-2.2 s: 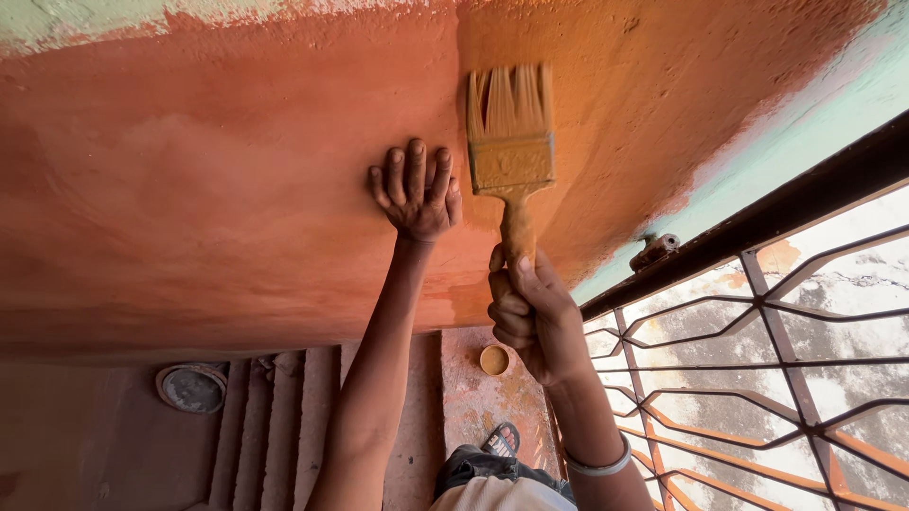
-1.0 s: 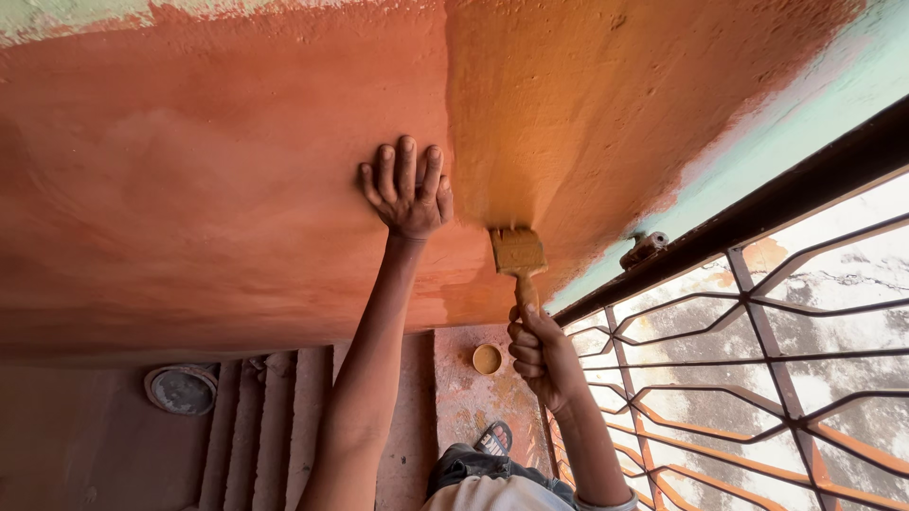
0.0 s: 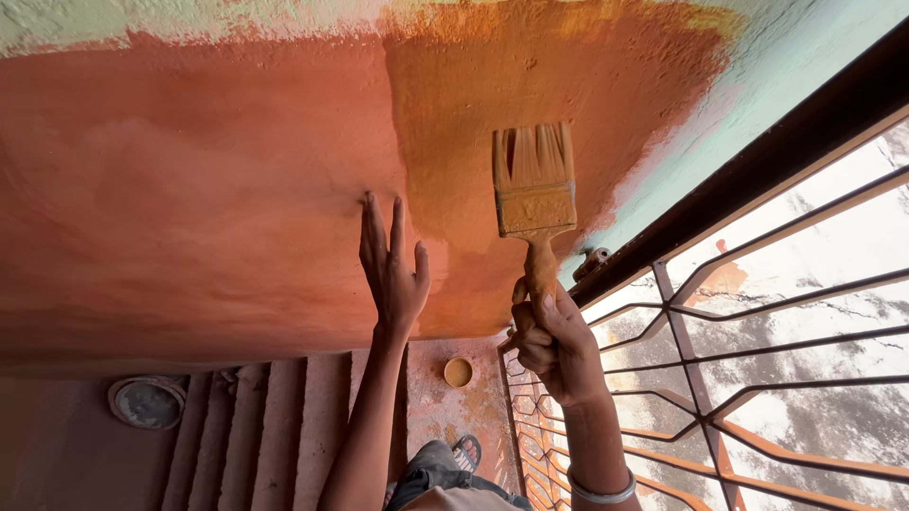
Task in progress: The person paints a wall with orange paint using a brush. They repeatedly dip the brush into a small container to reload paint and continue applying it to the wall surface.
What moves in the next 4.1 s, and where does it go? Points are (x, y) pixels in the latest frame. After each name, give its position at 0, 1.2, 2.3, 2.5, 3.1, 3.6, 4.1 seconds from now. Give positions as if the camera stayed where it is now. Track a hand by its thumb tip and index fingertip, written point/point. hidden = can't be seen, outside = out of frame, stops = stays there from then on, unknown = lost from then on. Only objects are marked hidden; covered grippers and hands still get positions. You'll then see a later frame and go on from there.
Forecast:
wide paintbrush coated in orange paint: (537, 220) (509, 298) (558, 238) (537, 240) (560, 242) (507, 287) (518, 278)
left hand: (419, 240)/(397, 198) (464, 273)/(462, 245) (476, 263)/(471, 236) (478, 260)/(473, 233) (465, 264)/(459, 238) (463, 269)/(459, 244) (473, 268)/(469, 241)
right hand: (547, 292)/(522, 297) (514, 327)/(508, 336) (571, 304)/(545, 305) (550, 294)/(529, 308) (571, 306)/(540, 312) (521, 324)/(512, 335) (530, 321)/(518, 332)

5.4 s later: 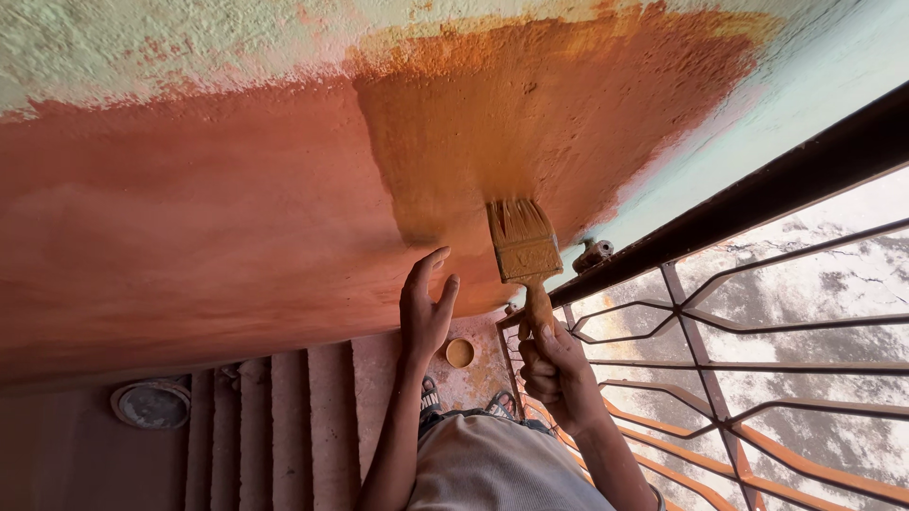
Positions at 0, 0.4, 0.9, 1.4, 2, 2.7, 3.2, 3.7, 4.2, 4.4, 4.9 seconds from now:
wide paintbrush coated in orange paint: (530, 267) (506, 311) (535, 256) (512, 274) (508, 310) (520, 279) (562, 266) (514, 308) (536, 263) (507, 298) (551, 267)
right hand: (547, 329)/(529, 336) (514, 334)/(515, 348) (547, 319)/(532, 324) (529, 327)/(519, 340) (518, 340)/(512, 352) (532, 323)/(527, 339) (580, 338)/(547, 345) (520, 334)/(522, 350) (555, 332)/(539, 344) (523, 338)/(523, 353) (580, 334)/(553, 326)

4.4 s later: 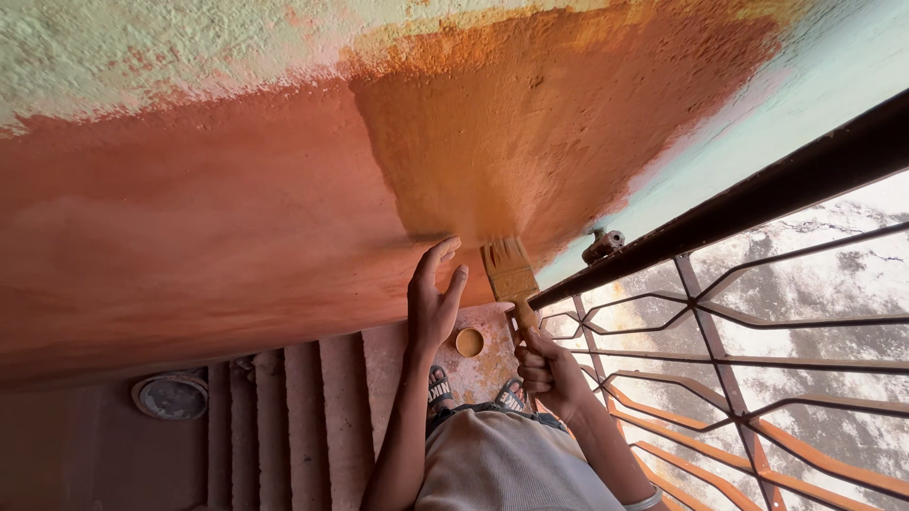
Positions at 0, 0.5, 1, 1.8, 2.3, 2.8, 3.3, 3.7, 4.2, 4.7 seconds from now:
wide paintbrush coated in orange paint: (514, 288) (559, 259) (508, 299) (524, 295) (546, 245) (519, 270) (519, 286) (564, 252) (524, 303) (557, 251)
right hand: (531, 329)/(531, 344) (590, 326)/(562, 319) (522, 325)/(510, 341) (536, 323)/(533, 343) (564, 308)/(544, 319) (543, 321)/(526, 333) (539, 327)/(527, 339) (588, 319)/(563, 334) (538, 331)/(535, 348) (581, 310)/(561, 325)

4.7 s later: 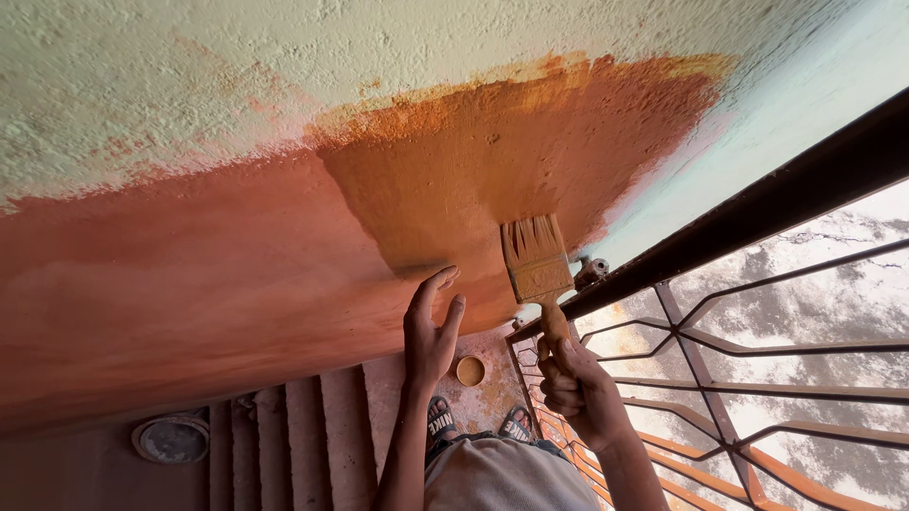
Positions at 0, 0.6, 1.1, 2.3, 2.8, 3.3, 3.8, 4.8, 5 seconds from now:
wide paintbrush coated in orange paint: (543, 285) (552, 292) (518, 311) (515, 303) (544, 285) (510, 318) (516, 298) (518, 324) (534, 290)
right hand: (568, 344)/(549, 359) (579, 353)/(552, 364) (541, 354)/(535, 367) (536, 348)/(521, 361) (572, 354)/(543, 363) (526, 357)/(517, 366) (535, 348)/(520, 357) (532, 358)/(524, 376) (553, 357)/(532, 366)

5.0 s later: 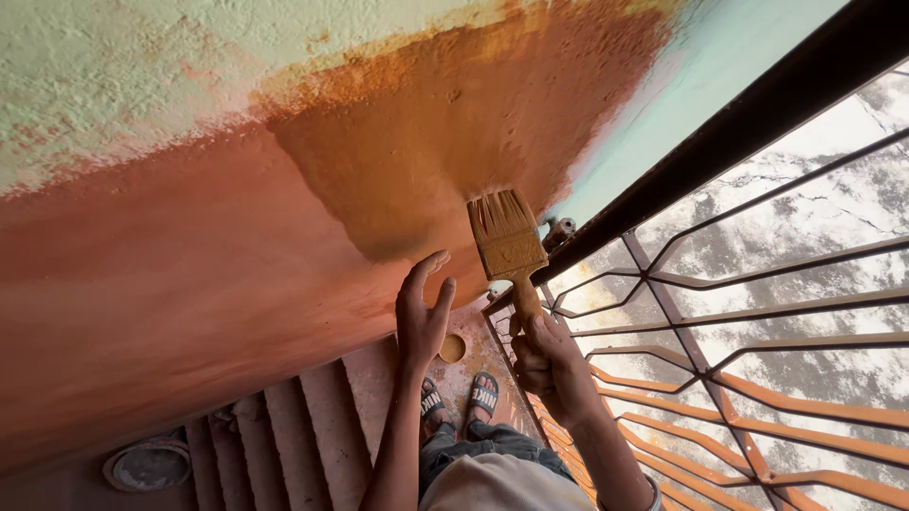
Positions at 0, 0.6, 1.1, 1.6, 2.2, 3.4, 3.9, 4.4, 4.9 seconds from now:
wide paintbrush coated in orange paint: (514, 263) (505, 277) (503, 291) (540, 254) (515, 256) (495, 300) (512, 243) (465, 269) (447, 306)
left hand: (450, 283)/(444, 259) (462, 275)/(451, 251) (461, 273)/(449, 248) (457, 270)/(445, 245) (450, 272)/(436, 246) (450, 269)/(434, 241) (429, 275)/(412, 248) (399, 287)/(378, 261) (395, 294)/(375, 267)
right hand: (541, 327)/(522, 339) (531, 318)/(520, 330) (525, 323)/(514, 339) (565, 310)/(539, 319) (547, 312)/(531, 324) (515, 324)/(505, 331) (537, 309)/(514, 314) (501, 319)/(487, 333) (462, 328)/(454, 340)

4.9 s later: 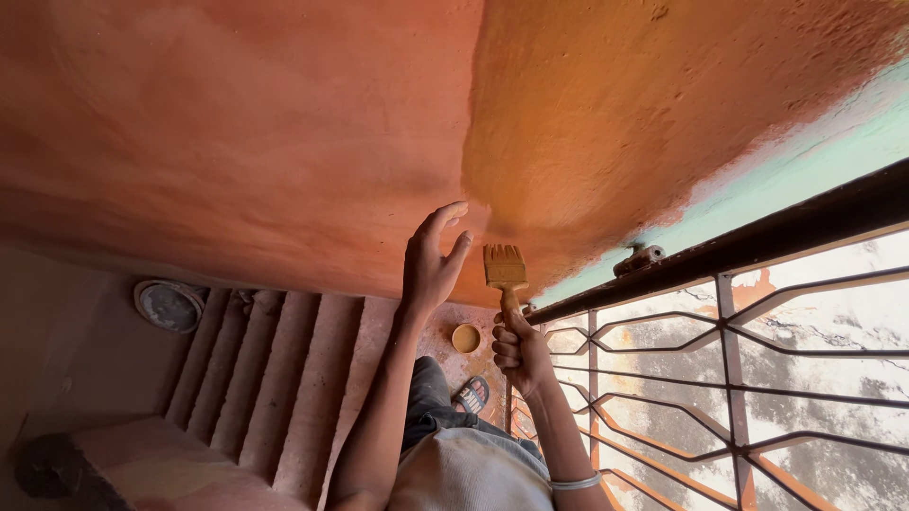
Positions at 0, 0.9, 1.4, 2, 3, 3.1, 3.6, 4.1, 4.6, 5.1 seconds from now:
wide paintbrush coated in orange paint: (506, 277) (529, 246) (504, 285) (529, 259) (502, 285) (513, 260) (506, 268) (555, 221) (503, 243) (519, 218)
left hand: (470, 236)/(463, 205) (468, 246)/(464, 219) (472, 248)/(469, 222) (470, 245)/(467, 220) (472, 243)/(470, 219) (470, 241)/(468, 217) (453, 226)/(455, 200) (451, 176)/(454, 142) (459, 211)/(465, 169) (463, 204)/(470, 152)
right hand: (511, 303)/(499, 311) (544, 307)/(523, 302) (510, 314)/(496, 320) (537, 305)/(520, 316) (510, 319)/(499, 329) (530, 313)/(517, 325) (518, 313)/(505, 327) (553, 290)/(514, 292) (508, 289)/(494, 297) (516, 277)/(498, 283)

